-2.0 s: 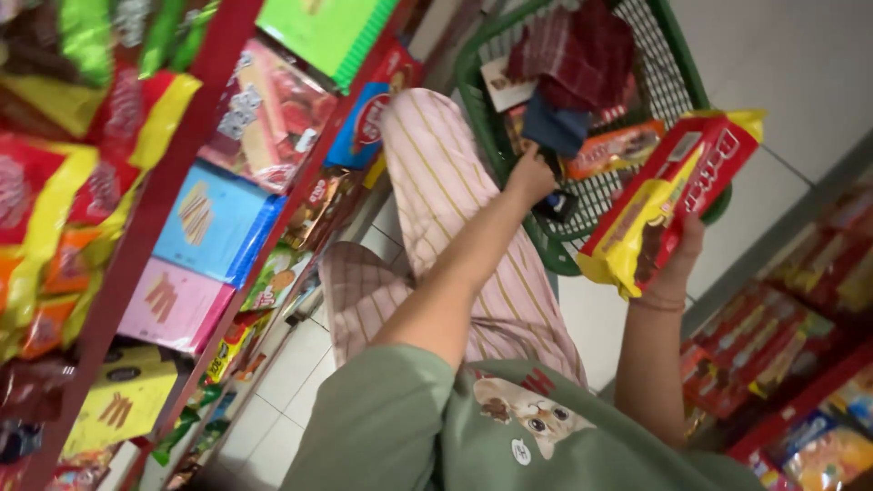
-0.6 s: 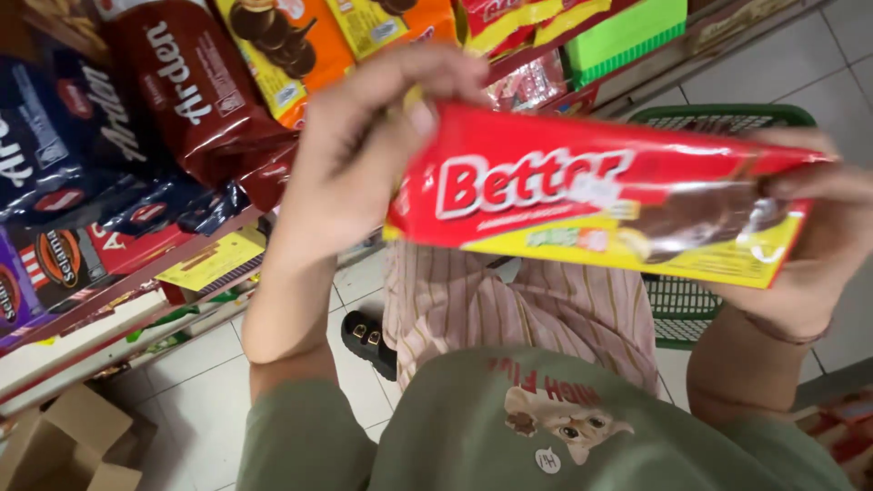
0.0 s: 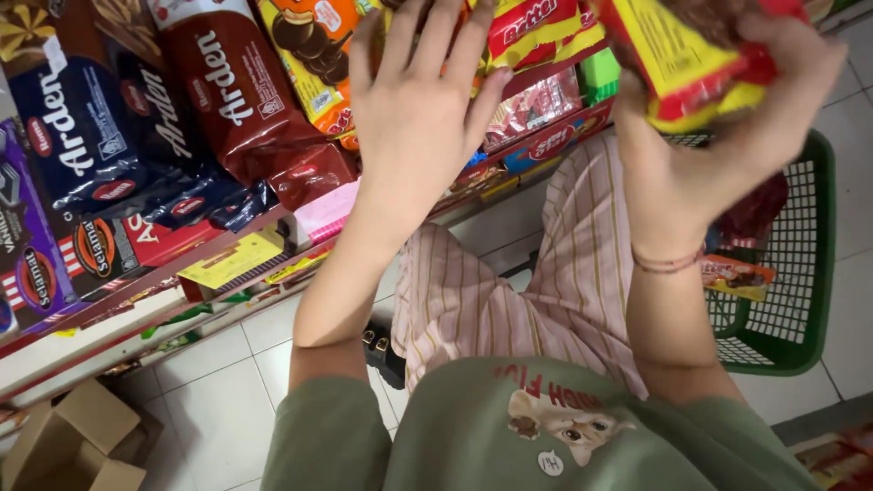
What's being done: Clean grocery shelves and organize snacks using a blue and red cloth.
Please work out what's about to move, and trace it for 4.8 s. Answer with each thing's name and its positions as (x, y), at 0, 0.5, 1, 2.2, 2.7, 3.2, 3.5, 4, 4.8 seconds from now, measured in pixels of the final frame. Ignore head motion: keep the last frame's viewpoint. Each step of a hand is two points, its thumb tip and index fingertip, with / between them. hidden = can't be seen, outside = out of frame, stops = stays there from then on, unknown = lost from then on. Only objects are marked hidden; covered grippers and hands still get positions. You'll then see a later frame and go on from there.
red and yellow Better biscuit pack: (696, 55) (656, 6) outside hidden hidden outside stops
orange Better biscuit pack: (737, 277) (737, 277) (737, 277) (737, 277) (737, 277) (737, 277) (737, 277) (737, 277) (765, 266)
left hand: (492, 74)/outside (488, 69)/(476, 4) (485, 71)/(475, 10) (494, 42)/outside (509, 33)/outside (473, 48)/outside (516, 77)/(520, 15) (709, 222)/(730, 189) (716, 268)/(730, 257)
right hand: (642, 93)/(745, 43) (613, 26)/outside (663, 74)/(729, 17) unknown

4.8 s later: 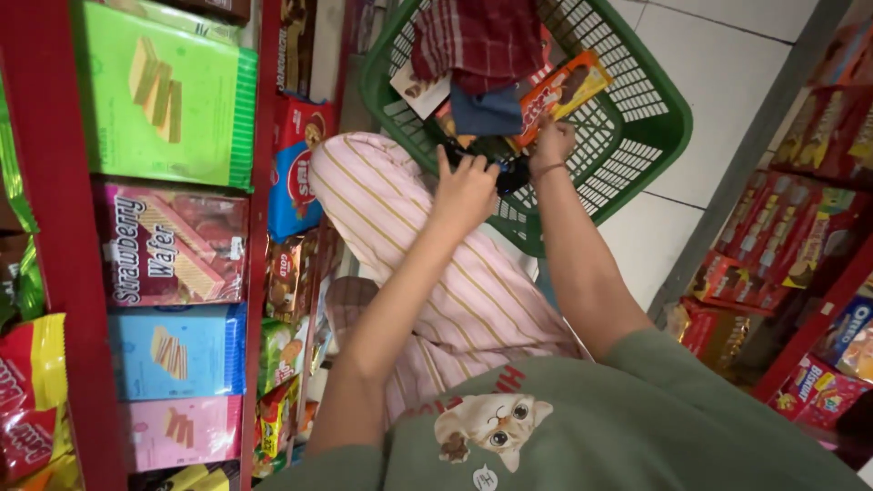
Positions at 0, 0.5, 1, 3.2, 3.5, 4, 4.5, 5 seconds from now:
orange Better biscuit pack: (559, 95) (542, 134) (347, 304) hidden outside outside outside outside
left hand: (490, 191)/(490, 173) (516, 192)/(492, 135) (350, 427)/(292, 367) unknown
right hand: (544, 110)/(551, 120) (547, 169)/(553, 177) (378, 307)/(389, 229) unknown

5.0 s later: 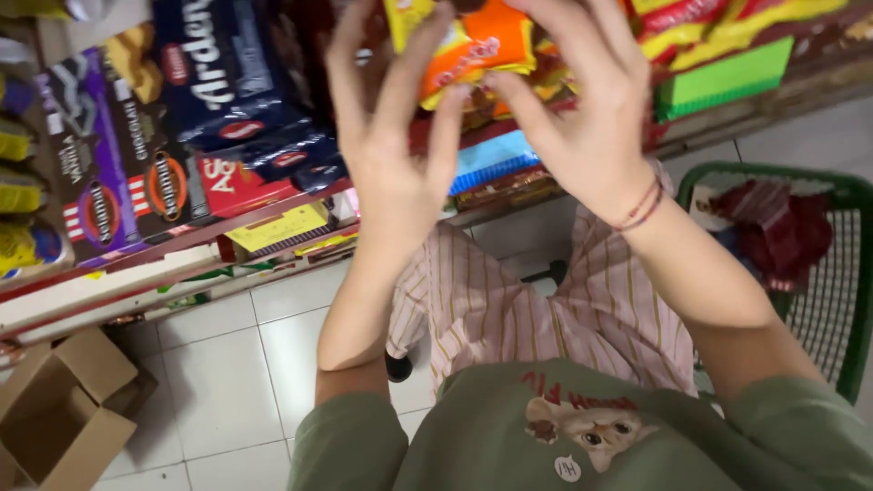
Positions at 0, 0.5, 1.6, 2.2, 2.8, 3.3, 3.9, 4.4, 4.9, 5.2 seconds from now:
orange Better biscuit pack: (464, 41) outside outside outside outside outside hidden hidden hidden hidden
green plastic shopping basket: (784, 280) (784, 280) (796, 278) (810, 333) (799, 337) (761, 338) (771, 328) stops
blue cloth: (730, 245) (730, 245) (730, 245) (730, 245) (730, 245) (730, 245) (706, 292) (722, 282) (716, 297) (735, 293)
dark green plastic stool: (546, 276) hidden (508, 280) (495, 288) (488, 294) (493, 292) (490, 288) (481, 290) stops
left hand: (458, 87)/(436, 32) (557, 224)/(567, 201) (503, 325)/(524, 296) (502, 316)/(514, 280) (500, 315)/(512, 281) (506, 310)/(515, 277) (502, 309)/(515, 275) (596, 277)/(603, 232) (678, 283)/(694, 253) (692, 245)/(699, 201)
right hand: (497, 74)/(523, 10) (736, 234)/(756, 210) (675, 319)/(686, 300) (705, 318)/(723, 305) (677, 349)/(693, 327) (630, 370)/(646, 346) (703, 303)/(744, 326) (715, 316)/(711, 311) (712, 321)/(719, 304) (753, 297)/(792, 266)

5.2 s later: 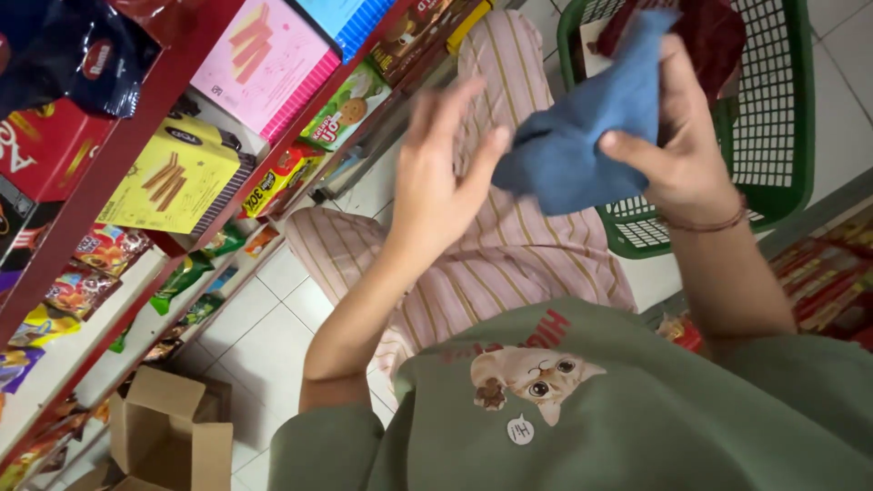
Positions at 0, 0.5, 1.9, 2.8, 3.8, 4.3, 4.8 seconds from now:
blue cloth: (587, 143) (502, 164) (399, 129) (386, 237) (355, 221) outside (205, 479)
red Selamat wafer box: hidden hidden (678, 86) (523, 189) (418, 280) (438, 181) (461, 263)
left hand: (499, 126)/(477, 72) (479, 156)/(499, 141) (404, 161)/(394, 140) (462, 289)/(448, 249) (376, 281)/(317, 227) (460, 348)/(469, 327) (414, 266)/(436, 262)
right hand: (602, 140)/(631, 81) (516, 207)/(531, 119) (686, 101)/(666, 96) (525, 196)/(490, 169) (410, 318)/(365, 206) (520, 199)/(426, 123) (432, 260)/(348, 193)

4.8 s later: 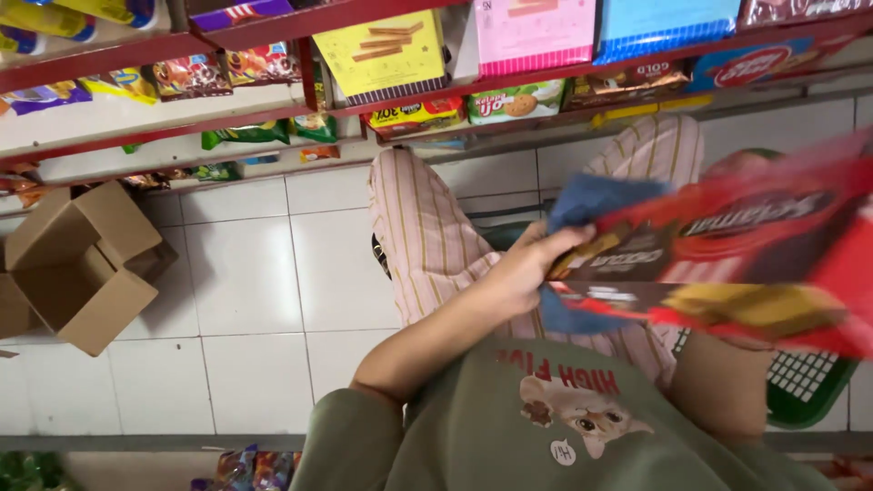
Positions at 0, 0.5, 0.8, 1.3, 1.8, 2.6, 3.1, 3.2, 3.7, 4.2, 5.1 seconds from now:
blue cloth: (593, 225) (636, 129) (648, 148) (548, 242) (639, 122) (619, 261) (611, 152) (637, 169) (660, 277) (659, 246) (716, 180)
red checked cloth: (810, 233) (810, 233) (810, 233) (810, 233) (810, 233) (810, 233) (810, 233) (810, 233) (810, 233) (752, 263) outside
red Selamat wafer box: (723, 252) (696, 190) (735, 151) (768, 181) (640, 243) (787, 205) (839, 314) (845, 343) (844, 296) (773, 288) outside
left hand: (586, 231)/(598, 244) (626, 271)/(649, 159) (636, 235)/(669, 188) (525, 245)/(547, 235) (663, 198)/(669, 121) (601, 290)/(641, 275) (620, 168)/(651, 162) (647, 177)/(674, 179) (699, 239)/(700, 260) (723, 207)/(710, 224) (766, 308)/(761, 295)
right hand: (850, 220)/(811, 118) (672, 223)/(703, 139) (701, 173)/(703, 120) outside/(870, 87) (600, 260)/(653, 161) outside outside outside (824, 285)/outside (746, 284)/(780, 272) outside

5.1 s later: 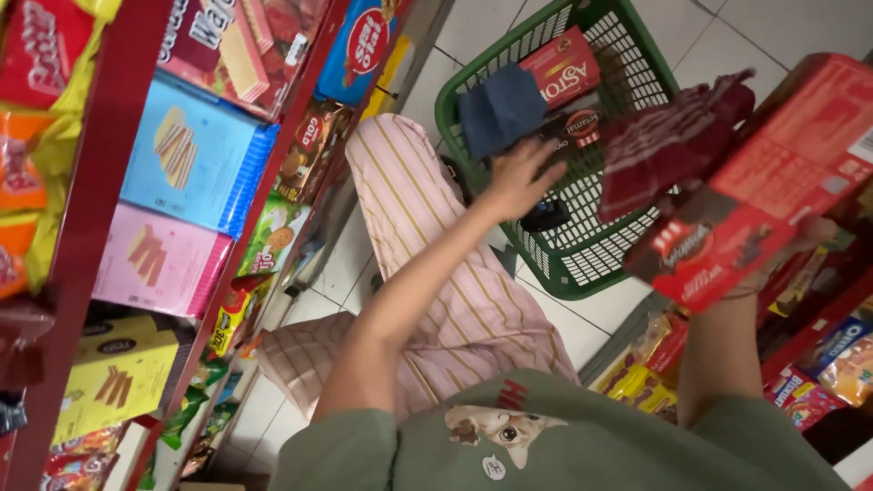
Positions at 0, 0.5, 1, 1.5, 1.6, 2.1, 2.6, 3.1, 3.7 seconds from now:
red checked cloth: (668, 143) (466, 178) (344, 362) (280, 475) (215, 489) outside outside outside (217, 445)
red Selamat wafer box: (757, 177) (687, 188) (435, 277) (190, 468) outside outside (223, 466) outside (261, 469)
left hand: (560, 170)/(555, 150) (300, 205)/(336, 162) (382, 431)/(337, 355) outside outside outside outside outside (224, 490)/(195, 469)
right hand: (793, 209)/(739, 158) (676, 167)/(609, 125) (479, 289)/(392, 234) outside/(276, 454) outside/(244, 490) outside (265, 488)/(208, 445) outside/(215, 484) outside/(226, 423)

